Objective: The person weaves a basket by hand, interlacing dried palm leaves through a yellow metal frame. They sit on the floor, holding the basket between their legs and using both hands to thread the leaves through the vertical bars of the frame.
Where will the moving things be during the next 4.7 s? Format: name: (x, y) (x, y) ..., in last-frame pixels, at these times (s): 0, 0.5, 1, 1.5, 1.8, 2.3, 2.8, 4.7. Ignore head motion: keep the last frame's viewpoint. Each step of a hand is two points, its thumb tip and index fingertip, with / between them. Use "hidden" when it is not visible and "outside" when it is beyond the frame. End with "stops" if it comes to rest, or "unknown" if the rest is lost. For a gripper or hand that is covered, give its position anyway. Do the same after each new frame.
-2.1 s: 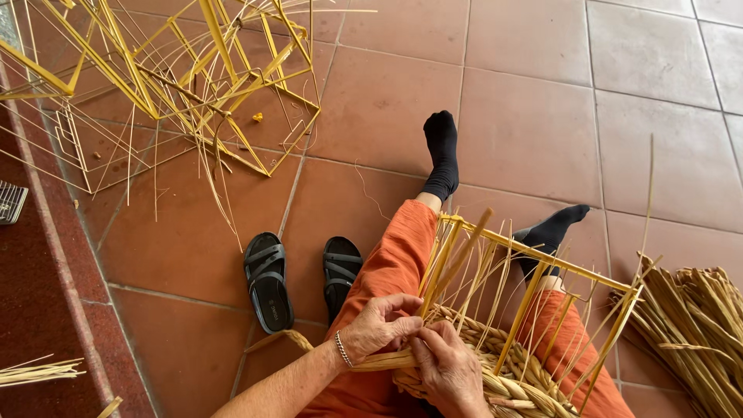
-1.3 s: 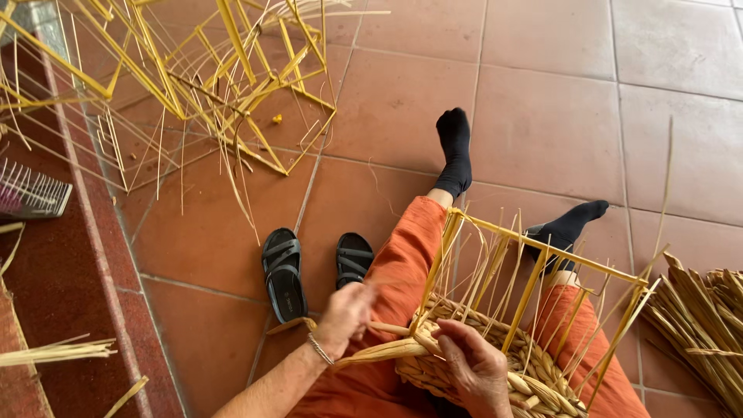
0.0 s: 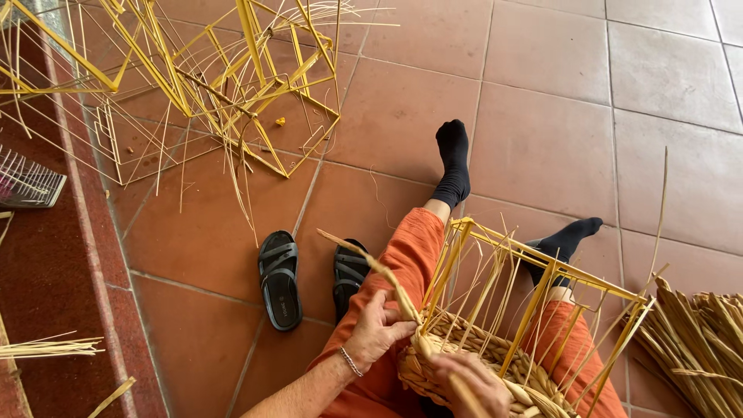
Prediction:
woven basket on yellow metal frame: (507, 331) (507, 331) (514, 331) (513, 331) (510, 334) (517, 332) (516, 335) (494, 324)
left hand: (413, 324)/(409, 303) (405, 333)/(428, 320) (433, 342)/(431, 316) (431, 340)/(435, 324) (431, 329)/(433, 324) (431, 359)/(445, 332) (441, 338)/(441, 327) (424, 323)/(431, 309)
right hand: (438, 366)/(433, 357) (444, 331)/(440, 319) (489, 349)/(506, 328) (441, 342)/(479, 305) (434, 361)/(465, 319) (493, 355)/(502, 348) (511, 381)/(510, 358) (612, 389)/(615, 391)

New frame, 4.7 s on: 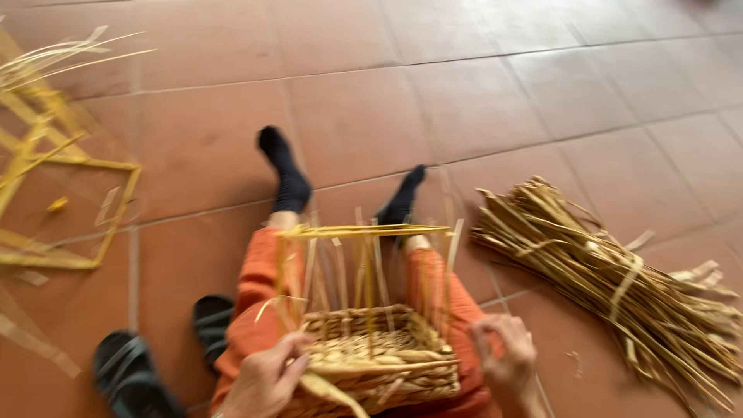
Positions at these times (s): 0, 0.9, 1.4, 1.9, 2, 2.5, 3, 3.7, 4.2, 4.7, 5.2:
woven basket on yellow metal frame: (369, 319) (382, 319) (391, 318) (380, 337) (382, 336) (386, 321) (383, 329) (388, 325) stops
pale dried palm leaf strand: hidden (580, 283) (499, 342) (438, 390) (440, 388) (457, 381) hidden hidden hidden hidden hidden
right hand: (474, 324)/(478, 323) (509, 250)/(510, 244) (412, 332)/(410, 315) (330, 394)/(348, 389) (331, 392)/(349, 392) (383, 413)/(389, 399) (402, 356)/(402, 339) (398, 372)/(406, 348) (392, 385)/(415, 383) (432, 398)/(435, 371) (430, 340)/(448, 336)

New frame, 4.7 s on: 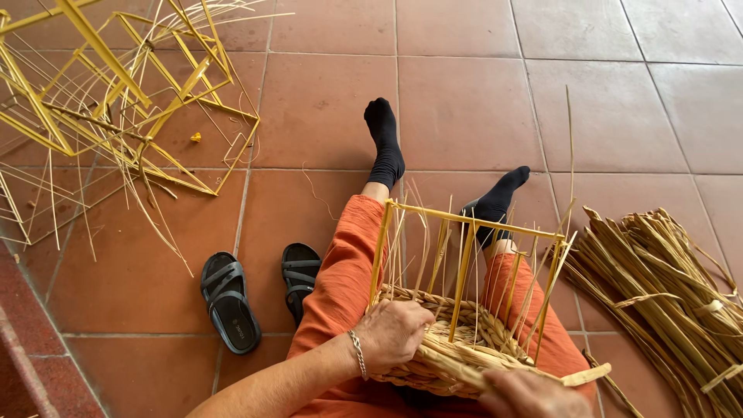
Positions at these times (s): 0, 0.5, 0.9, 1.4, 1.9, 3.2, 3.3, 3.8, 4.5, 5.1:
woven basket on yellow metal frame: (457, 302) (460, 306) (460, 304) (458, 301) (453, 305) (453, 310) (455, 310) (446, 308) (432, 284) (435, 280)
left hand: (414, 326)/(421, 324) (434, 366)/(422, 347) (421, 347)/(419, 339) (428, 317)/(431, 301) (431, 334)/(445, 330) (462, 317)/(444, 312) (457, 315)/(442, 312) (410, 294)/(410, 285) (363, 273)/(357, 273) (454, 303)/(443, 306)
right hand: (484, 389)/(492, 366) (495, 334)/(514, 335) (452, 342)/(474, 337) (473, 346)/(487, 347) (488, 375)/(484, 357) (504, 331)/(493, 346) (512, 334)/(507, 357) (538, 359)/(520, 351) (534, 343)/(519, 340) (530, 367)/(548, 362)

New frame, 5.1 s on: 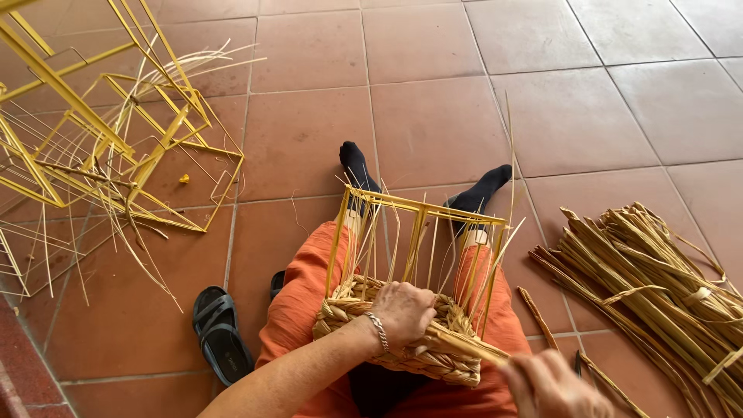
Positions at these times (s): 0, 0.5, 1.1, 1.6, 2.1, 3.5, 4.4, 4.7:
woven basket on yellow metal frame: (409, 290) (408, 293) (406, 290) (408, 287) (403, 288) (393, 284) (412, 278) (409, 284)
brown dried palm leaf strand: (546, 332) (546, 332) (546, 332) (546, 332) (546, 332) (546, 332) (625, 342) (548, 353)
left hand: (429, 312)/(420, 316) (429, 350)/(415, 334) (419, 340)/(410, 338) (431, 303)/(426, 288) (431, 321)/(452, 314) (441, 307)/(437, 303) (439, 326)/(448, 316) (436, 342)/(440, 335)
right hand: (504, 368)/(520, 361) (493, 301)/(511, 308) (434, 327)/(462, 325) (465, 342)/(476, 332) (451, 359)/(453, 344) (501, 336)/(497, 353) (615, 304)/(614, 302) (472, 333)/(485, 337)

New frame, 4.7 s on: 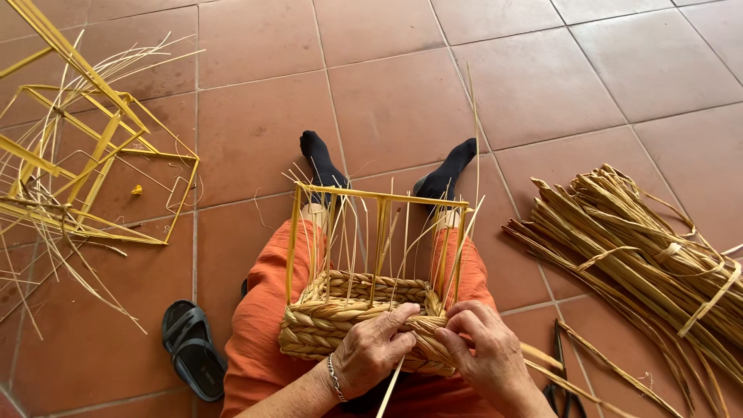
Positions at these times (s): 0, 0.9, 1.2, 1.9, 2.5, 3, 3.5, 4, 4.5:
left hand: (405, 342)/(408, 335) (413, 308)/(411, 278) (416, 309)/(421, 304) (435, 317)/(434, 305) (430, 303)/(424, 299) (437, 302)/(438, 291) (438, 299)/(431, 282) (438, 306)/(438, 313) (460, 313)/(443, 316)
right hand: (441, 329)/(455, 331) (453, 364)/(467, 345) (484, 357)/(490, 339) (475, 318)/(481, 303) (455, 327)/(466, 331) (490, 368)/(486, 349) (481, 285)/(482, 270) (465, 287)/(456, 268) (525, 313)/(509, 319)

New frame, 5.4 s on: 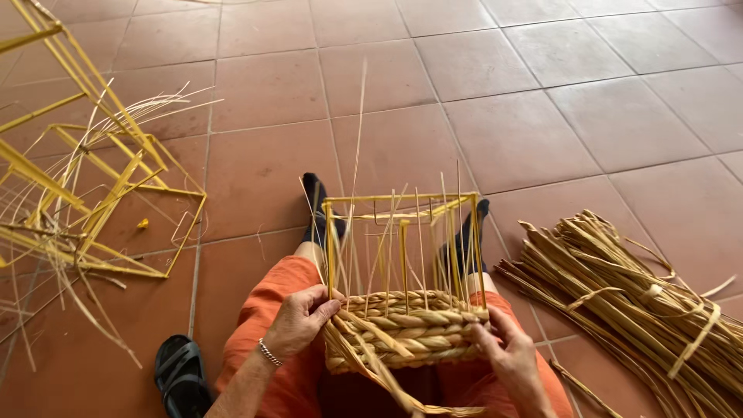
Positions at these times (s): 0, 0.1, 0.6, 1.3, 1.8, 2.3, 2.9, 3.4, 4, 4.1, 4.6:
woven basket on yellow metal frame: (404, 290) (399, 299) (415, 314) (406, 307) (401, 303) (391, 308) (404, 307) (408, 303) (400, 301) stops
left hand: (340, 303)/(342, 302) (335, 308)/(336, 297) (347, 325)/(348, 309) (343, 322)/(348, 312) (340, 326)/(327, 283) (351, 344)/(355, 326) (353, 343)/(357, 306) (344, 335)/(342, 331) (345, 312)/(343, 286) (348, 308)/(350, 293) (356, 347)/(371, 322)
right hand: (478, 327)/(479, 308) (469, 341)/(477, 318) (386, 390)/(384, 342) (367, 372)/(372, 364) (400, 335)/(414, 337) (379, 309)/(373, 298) (428, 305)/(429, 329) (383, 332)/(400, 326) (371, 359)/(387, 350) (367, 382)/(377, 362) (394, 325)/(383, 308)

